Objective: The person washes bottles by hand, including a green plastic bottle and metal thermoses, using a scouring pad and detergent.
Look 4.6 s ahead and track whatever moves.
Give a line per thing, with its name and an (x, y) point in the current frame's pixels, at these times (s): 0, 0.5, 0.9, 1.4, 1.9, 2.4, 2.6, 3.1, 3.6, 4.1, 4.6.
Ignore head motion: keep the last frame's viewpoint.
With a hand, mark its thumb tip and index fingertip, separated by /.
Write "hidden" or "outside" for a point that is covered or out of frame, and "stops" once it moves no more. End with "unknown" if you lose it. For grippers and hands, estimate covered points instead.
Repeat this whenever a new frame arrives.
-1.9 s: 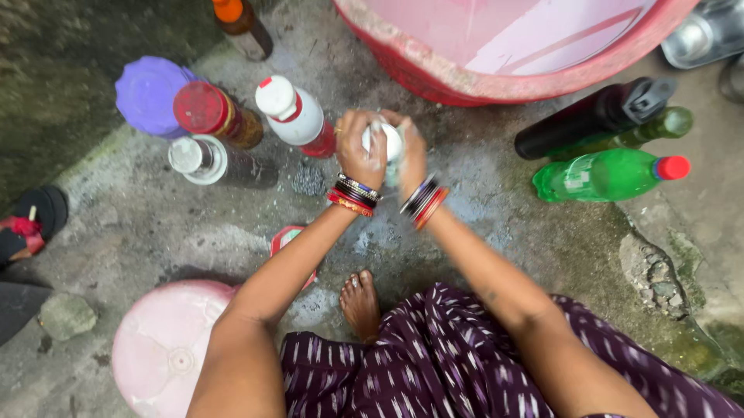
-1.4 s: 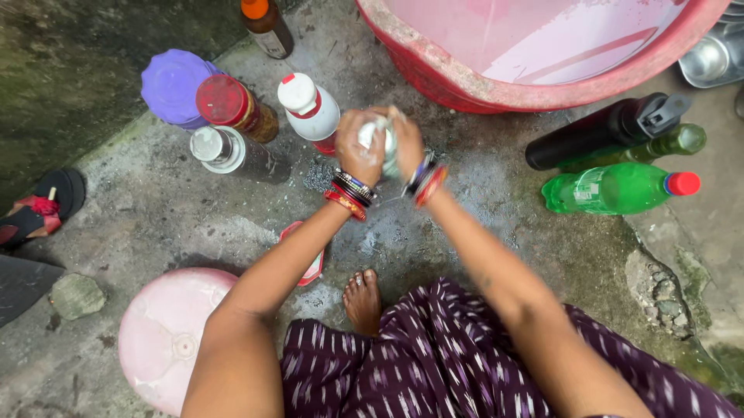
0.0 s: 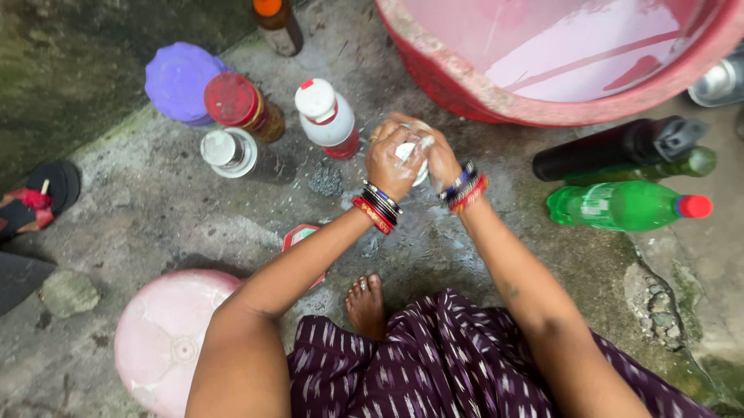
steel thermos with silver cap: (410, 157) (407, 159) (398, 148) (390, 170) (393, 177) (438, 166) (417, 133) (416, 115) (397, 121) stops
black flip-top bottle: (616, 149) (616, 149) (616, 149) (616, 149) (616, 149) (616, 149) (616, 149) (616, 149) (591, 181) (475, 218) (417, 201)
green scouring pad: hidden hidden (410, 149) (407, 158) (422, 158) (435, 146) (442, 139) outside (678, 143) (514, 174) (369, 237)
left hand: (423, 146)/(416, 141) (425, 141)/(411, 138) (413, 126)/(400, 129) (404, 145)/(392, 144) (394, 136)/(393, 128) (439, 184)/(416, 132) (417, 153)/(381, 102) (431, 128)/(383, 79) (429, 214)/(401, 171) (474, 207)/(479, 213) (380, 243)/(389, 202)
right hand: (414, 127)/(396, 111) (408, 116)/(391, 110) (418, 145)/(408, 123) (415, 161)/(404, 140) (441, 139)/(410, 139) (472, 150)/(441, 135) (436, 134)/(432, 118) outside (669, 142)/(669, 142) (505, 168)/(503, 168) (368, 239)/(360, 226)

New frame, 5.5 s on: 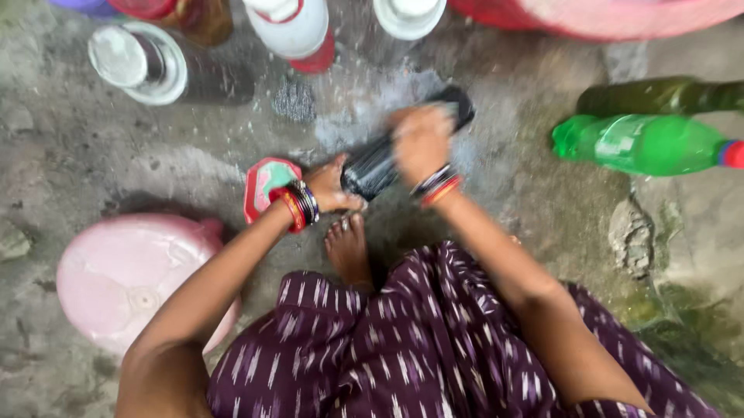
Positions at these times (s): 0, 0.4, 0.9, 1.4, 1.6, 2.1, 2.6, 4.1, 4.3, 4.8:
black flip-top bottle: (398, 151) (391, 171) (381, 162) (356, 166) (373, 137) (373, 150) (365, 166) (303, 115) (313, 133) (354, 106)
green scouring pad: (410, 132) (428, 112) (424, 108) (407, 110) (316, 186) (331, 183) (341, 177) (377, 125) (368, 122) (392, 101)
left hand: (365, 210)/(344, 159) (357, 223)/(343, 183) (341, 200)/(362, 190) (292, 181)/(316, 179) (283, 161)/(297, 158) (308, 194)/(326, 197) (306, 196)/(321, 205) (313, 141)/(290, 118) (344, 166)/(332, 149) (377, 136)/(337, 74)
right hand: (403, 132)/(407, 117) (442, 105)/(431, 83) (421, 105)/(415, 90) (408, 102)/(402, 94) (326, 186)/(316, 165) (338, 184)/(333, 169) (349, 175)/(348, 164) (388, 117)/(382, 106) (382, 111)/(366, 105) (408, 82)/(387, 78)

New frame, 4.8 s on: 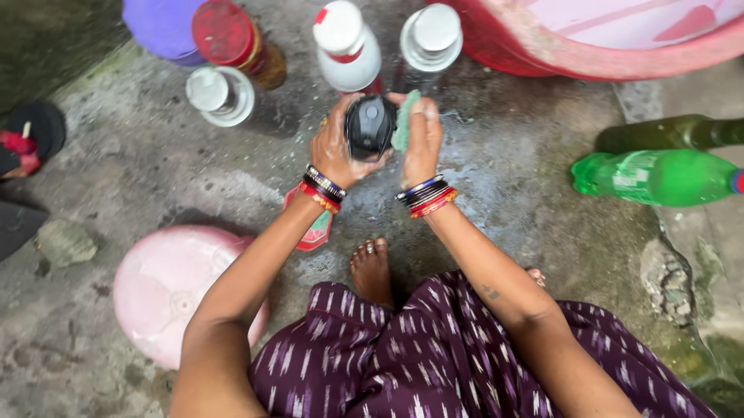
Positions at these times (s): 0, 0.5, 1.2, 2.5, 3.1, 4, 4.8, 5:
black flip-top bottle: (370, 125) (358, 107) (347, 110) stops
green plastic Sprite bottle: (654, 178) (654, 178) (654, 178) (420, 199) (436, 166) (443, 163) (448, 159) (442, 166)
red bottle cap: (741, 181) (741, 181) (741, 181) (375, 234) hidden hidden hidden hidden
green scouring pad: (405, 121) (416, 82) (442, 102) (447, 161) (393, 179) (318, 204) (308, 208) (335, 209)
left hand: (390, 151)/(355, 95) (386, 133)/(331, 82) (336, 146)/(273, 108) (379, 221)/(387, 192) (383, 225)/(378, 200) (403, 232)/(392, 217) (404, 245)/(396, 227) (395, 249)/(387, 229)
right hand: (419, 104)/(400, 101) (426, 92)/(416, 74) (469, 109)/(452, 92) (440, 168)/(440, 150) (385, 210)/(378, 196) (330, 211)/(311, 202) (319, 203)/(310, 201) (329, 215)/(325, 216)

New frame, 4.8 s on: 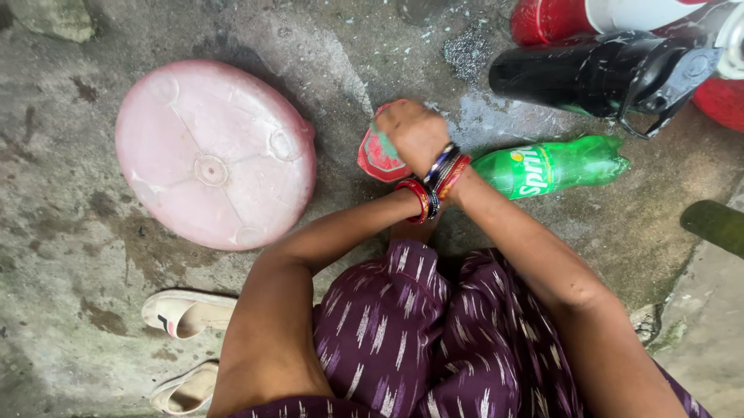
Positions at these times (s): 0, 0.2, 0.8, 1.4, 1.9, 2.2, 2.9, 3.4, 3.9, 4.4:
green plastic Sprite bottle: (546, 167) (537, 169) (542, 184) (555, 182) (570, 193) (560, 192) (566, 193) (586, 205) (601, 207) (582, 201)
red bottle cap: hidden hidden hidden hidden (490, 221) (488, 220) (485, 219) (517, 224) hidden hidden
green scouring pad: (382, 130) (415, 153) (498, 212) hidden hidden hidden hidden hidden hidden hidden
left hand: (437, 215)/(437, 191) (426, 213)/(427, 188) (443, 199)/(452, 166) (442, 199)/(441, 166) (451, 209)/(441, 206) (443, 207)/(447, 193) (442, 190)/(447, 185) (447, 189)/(443, 200) (462, 209)/(473, 173) (445, 207)/(448, 198)
right hand: (398, 134)/(389, 124) (389, 146)/(382, 142) (495, 217)/(501, 207) (536, 155)/(543, 158) (561, 160)/(557, 157) (584, 150)/(576, 148) (508, 161)/(513, 154) (516, 171)/(521, 166) (526, 167)/(530, 154) (508, 173)/(518, 160)

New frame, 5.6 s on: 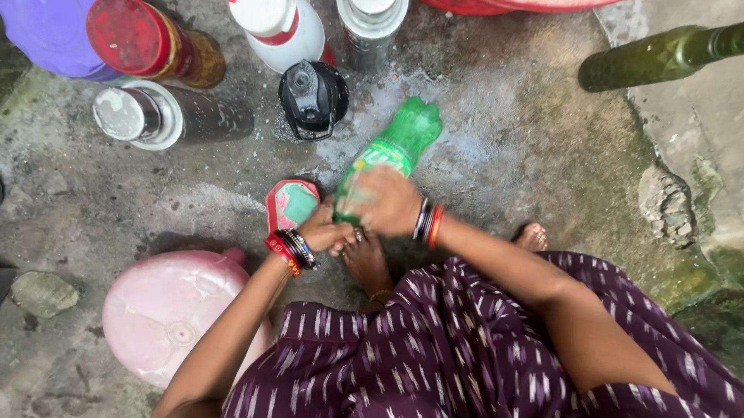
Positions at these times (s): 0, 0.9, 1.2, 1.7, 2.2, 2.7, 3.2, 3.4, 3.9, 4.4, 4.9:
green plastic Sprite bottle: (389, 154) (439, 111) (453, 105) (452, 108) (458, 108) (467, 102) (466, 103) (438, 126) (450, 109) (448, 117) (458, 133)
green scouring pad: (355, 194) hidden hidden hidden hidden hidden (544, 65) (434, 111) (457, 124) (477, 135) (493, 144)
left hand: (356, 229)/(358, 208) (504, 115)/(504, 74) (502, 128)/(506, 86) (500, 129)/(507, 83) (497, 130)/(499, 91) (495, 118)/(488, 91) (494, 121)/(490, 86) (488, 132)/(492, 89) (513, 123)/(507, 78) (505, 137)/(515, 82) (489, 152)/(505, 108)
right hand: (361, 214)/(348, 201) (479, 109)/(520, 83) (512, 129)/(493, 116) (497, 129)/(491, 110) (509, 126)/(486, 110) (497, 112)/(506, 86) (603, 8)/(544, 40) (436, 161)/(432, 113) (496, 100)/(514, 77) (496, 123)/(506, 97) (494, 162)/(489, 146)

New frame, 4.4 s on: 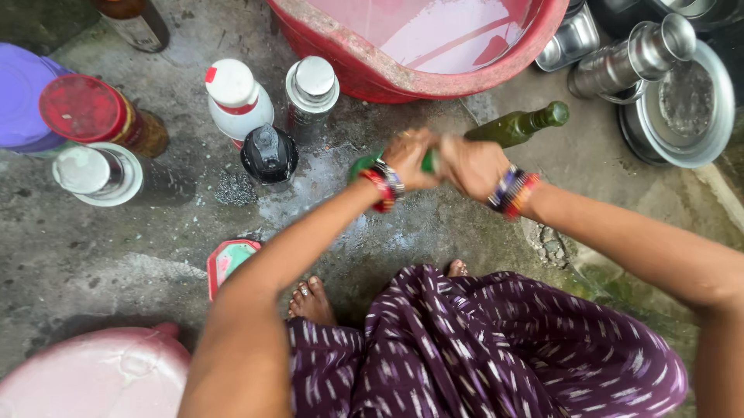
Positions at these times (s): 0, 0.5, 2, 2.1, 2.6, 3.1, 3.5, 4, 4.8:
green plastic Sprite bottle: (398, 166) (408, 177) (412, 187) (420, 177) (411, 169) (364, 243) (334, 293) (349, 232) (365, 191)
green scouring pad: (428, 170) (439, 179) (451, 192) (457, 174) (436, 145) (388, 167) (359, 199) (395, 136) (408, 139)
left hand: (442, 179)/(441, 138) (433, 191)/(438, 157) (444, 203)/(438, 165) (440, 192)/(427, 153) (417, 203)/(399, 139) (367, 271)/(353, 217) (347, 287)/(333, 263) (354, 260)/(332, 209) (366, 223)/(346, 168)
right hand: (438, 163)/(441, 144) (442, 193)/(436, 181) (453, 187)/(466, 206) (453, 157)/(456, 188) (441, 129)/(431, 131) (386, 143)/(381, 155) (356, 182)/(354, 191) (396, 110)/(384, 112) (418, 84)/(412, 135)

